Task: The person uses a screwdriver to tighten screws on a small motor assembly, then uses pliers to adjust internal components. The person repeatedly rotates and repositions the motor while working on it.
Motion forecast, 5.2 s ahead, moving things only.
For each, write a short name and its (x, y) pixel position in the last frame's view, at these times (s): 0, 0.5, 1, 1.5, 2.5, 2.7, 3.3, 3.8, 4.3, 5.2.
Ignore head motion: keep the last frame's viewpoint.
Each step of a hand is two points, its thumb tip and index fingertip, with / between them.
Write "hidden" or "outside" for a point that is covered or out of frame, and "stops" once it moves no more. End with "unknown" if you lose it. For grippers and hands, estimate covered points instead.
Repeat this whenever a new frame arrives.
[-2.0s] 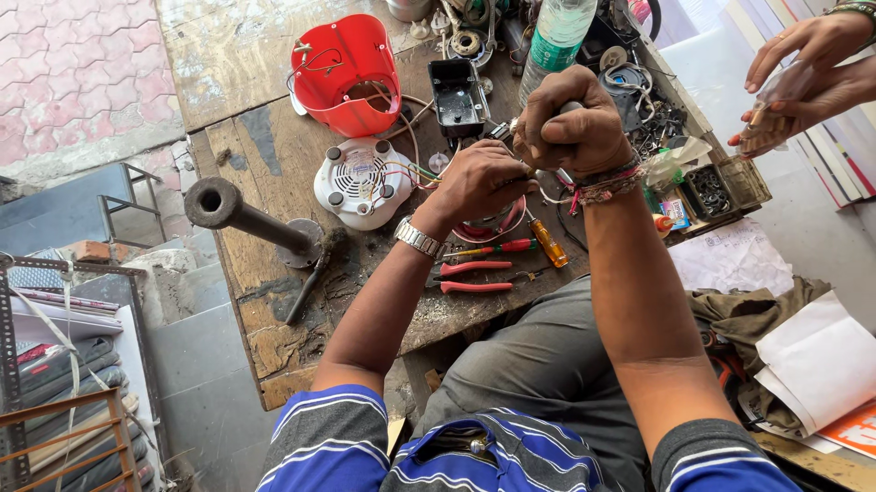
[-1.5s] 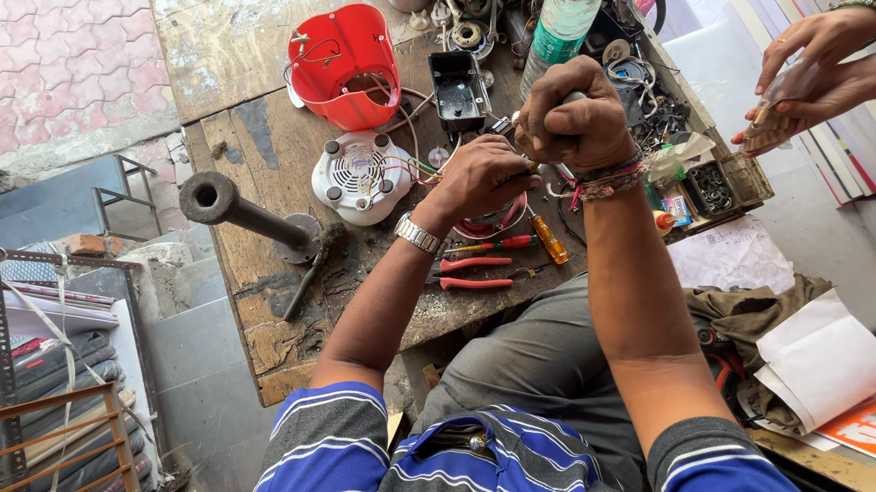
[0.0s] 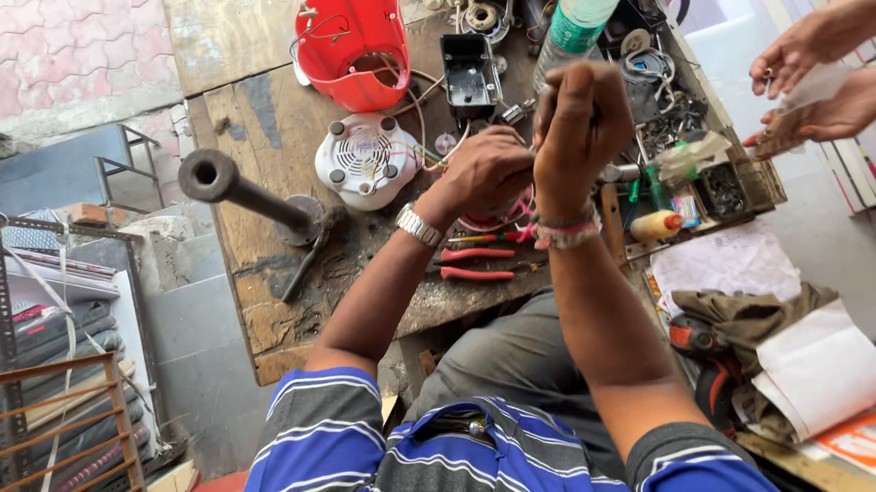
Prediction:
black-handled screwdriver: (550, 116) (563, 119) (547, 136) (579, 128) (486, 93) (467, 97) (453, 92) (455, 87) (457, 89) (463, 96)
metal motor assembly: (498, 194) (495, 198) (497, 203) (493, 183) stops
left hand: (539, 178)/(529, 171) (543, 177)/(525, 172) (540, 182)/(534, 171) (520, 139)/(515, 109) (477, 132)/(472, 130) (472, 140)/(469, 131) (470, 142)/(467, 131) stops
right hand: (583, 78)/(560, 92) (555, 120)/(536, 138) (565, 86)/(556, 111) (558, 104)/(598, 57) (469, 103)/(470, 27) (452, 112)/(444, 36) (443, 102)/(421, 27) (438, 103)/(442, 24) (435, 115)/(427, 33) (442, 116)/(429, 37)

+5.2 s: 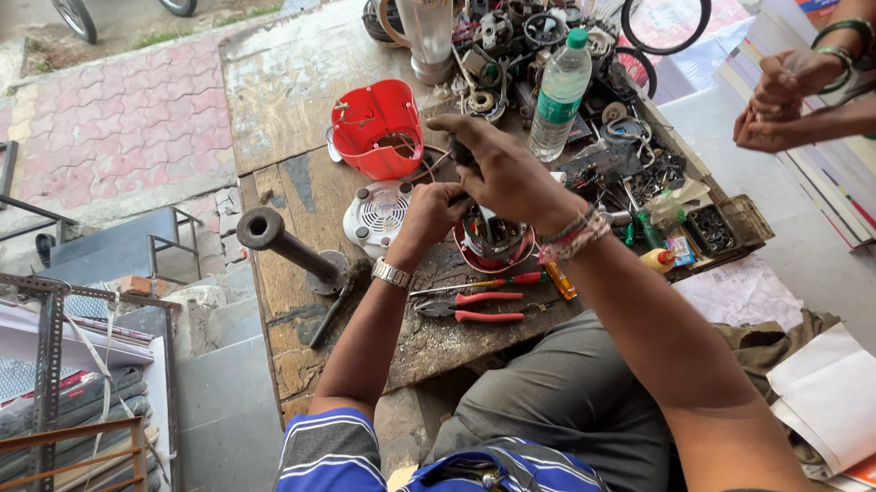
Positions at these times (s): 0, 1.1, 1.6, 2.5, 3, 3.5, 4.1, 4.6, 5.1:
black-handled screwdriver: (464, 156) (466, 153) (468, 151) (468, 139) (467, 142) (470, 139) (464, 160) (466, 151) (464, 148)
right hand: (448, 173)/(435, 115) (471, 175)/(470, 116) (666, 159)/(636, 123) (746, 113)/(712, 122) (750, 89)/(719, 122) (493, 153)/(492, 57) (457, 170)/(439, 123) (458, 161)/(444, 103) (449, 162)/(438, 99)

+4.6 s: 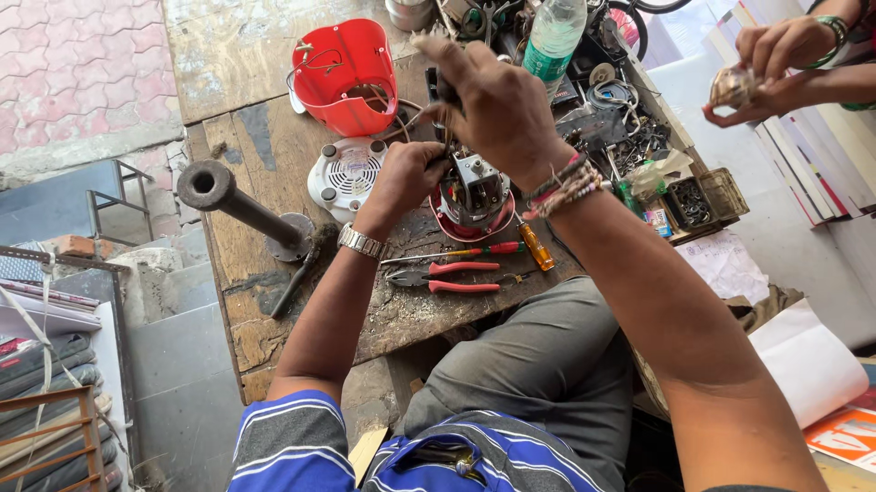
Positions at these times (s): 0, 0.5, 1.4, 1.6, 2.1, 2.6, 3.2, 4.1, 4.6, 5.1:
left hand: (449, 162)/(449, 156) (447, 164)/(449, 154) (445, 165)/(449, 153) (445, 165)/(448, 154) (449, 165)/(449, 164) (524, 172)/(520, 161) (520, 177)/(519, 164) (525, 172)/(520, 146) (523, 175)/(519, 147) (517, 180)/(515, 174)
right hand: (436, 113)/(422, 42) (426, 113)/(416, 36) (419, 116)/(411, 46) (427, 117)/(422, 44) (438, 115)/(415, 54) (424, 117)/(415, 49) (433, 118)/(419, 54) (457, 110)/(440, 55) (447, 109)/(427, 58) (440, 120)/(410, 68)

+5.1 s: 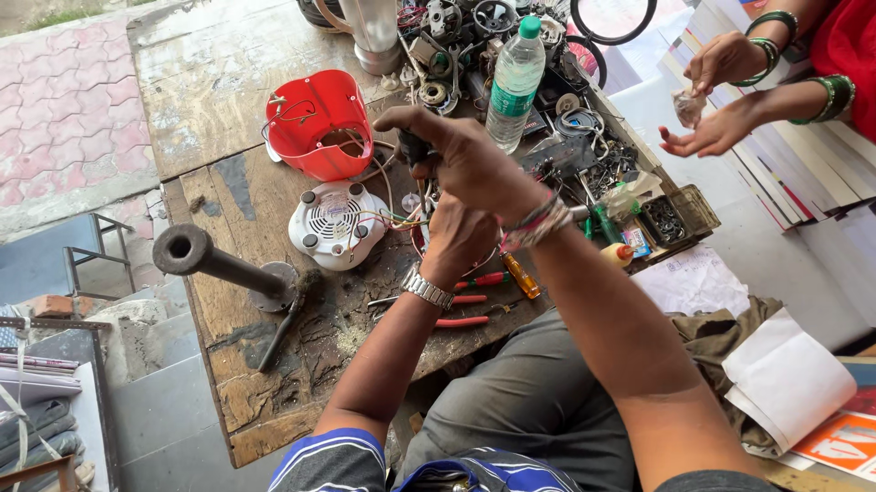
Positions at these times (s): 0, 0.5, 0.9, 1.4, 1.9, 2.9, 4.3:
black-handled screwdriver: (418, 156) (416, 164) (420, 169) hidden hidden (514, 190) (509, 173)
left hand: (495, 212)/(493, 207) (499, 213)/(498, 204) (508, 217)/(502, 207) (512, 208)/(509, 183) (514, 213)/(509, 173) (498, 223)/(500, 217) (504, 227)/(485, 224)
right hand: (413, 166)/(379, 122) (402, 143)/(380, 123) (400, 144)/(395, 156) (406, 107)/(397, 129) (511, 74)/(502, 95) (533, 126)/(518, 149) (505, 157)/(499, 171)

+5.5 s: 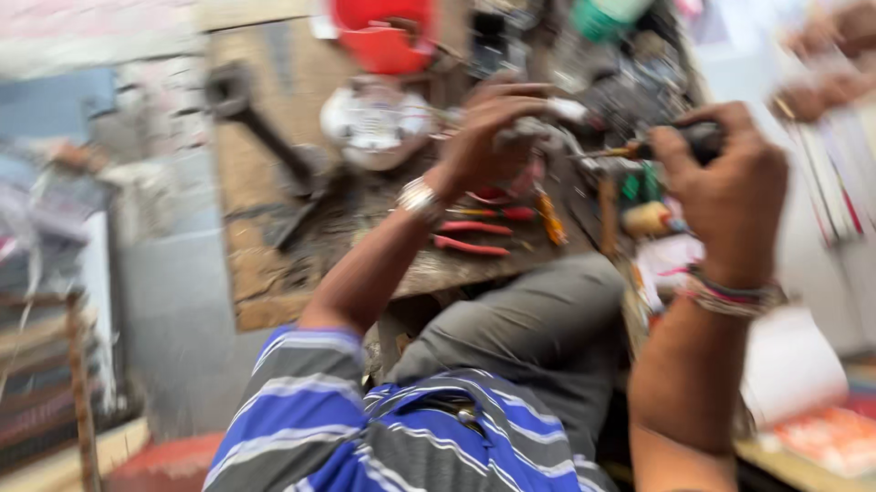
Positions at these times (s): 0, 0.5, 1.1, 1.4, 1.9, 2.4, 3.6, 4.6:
black-handled screwdriver: (664, 145) (605, 198) (566, 207) (566, 198) hidden hidden hidden (568, 194)
metal motor assembly: (500, 153) (504, 147) (503, 139) (499, 102) (508, 139) (526, 149) (523, 143) (510, 107)
left hand: (539, 143)/(538, 114) (467, 204)/(446, 168) (524, 173)/(449, 92) (521, 142)/(432, 58) (517, 160)/(455, 67) (532, 175)/(470, 61) (527, 169)/(478, 58) (531, 146)/(445, 44)
right hand: (658, 136)/(684, 133) (598, 211)/(612, 198) (565, 233)/(568, 215) (557, 233)/(562, 216) (562, 175)/(532, 155) (571, 184)/(523, 166) (572, 187)/(527, 168) (562, 207)/(593, 186)

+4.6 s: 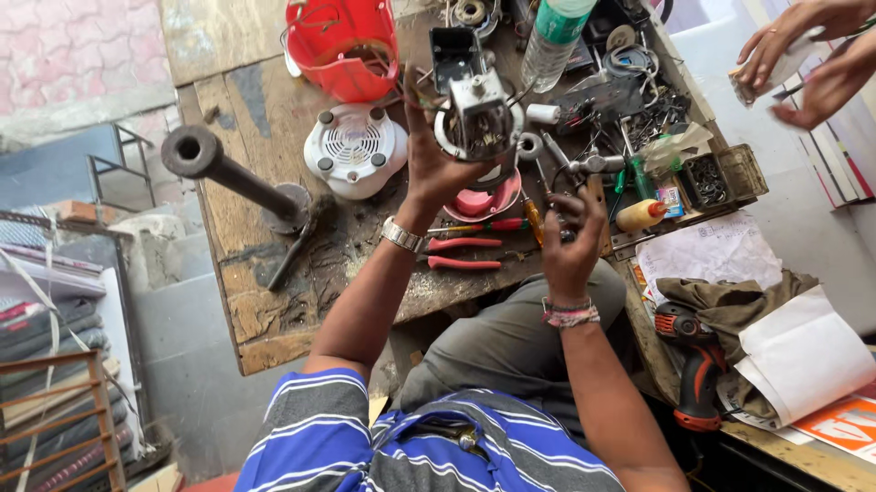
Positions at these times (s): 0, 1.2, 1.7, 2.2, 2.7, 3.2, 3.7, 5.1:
metal motor assembly: (479, 123) (479, 163) (479, 163) (479, 163) (479, 163) (479, 163) (479, 163) (481, 147)
left hand: (506, 159)/(406, 70) (459, 237)/(425, 203) (413, 215)/(409, 222) (427, 218)/(407, 198) (432, 228)/(404, 186) (466, 216)/(437, 194) (475, 211)/(446, 192) (478, 133)/(477, 117)
right hand: (551, 212)/(579, 187) (540, 219)/(556, 196) (531, 222)/(541, 214) (545, 217)/(558, 200) (532, 232)/(537, 220) (511, 256)/(511, 246) (515, 245)/(524, 231) (537, 187)/(542, 177)

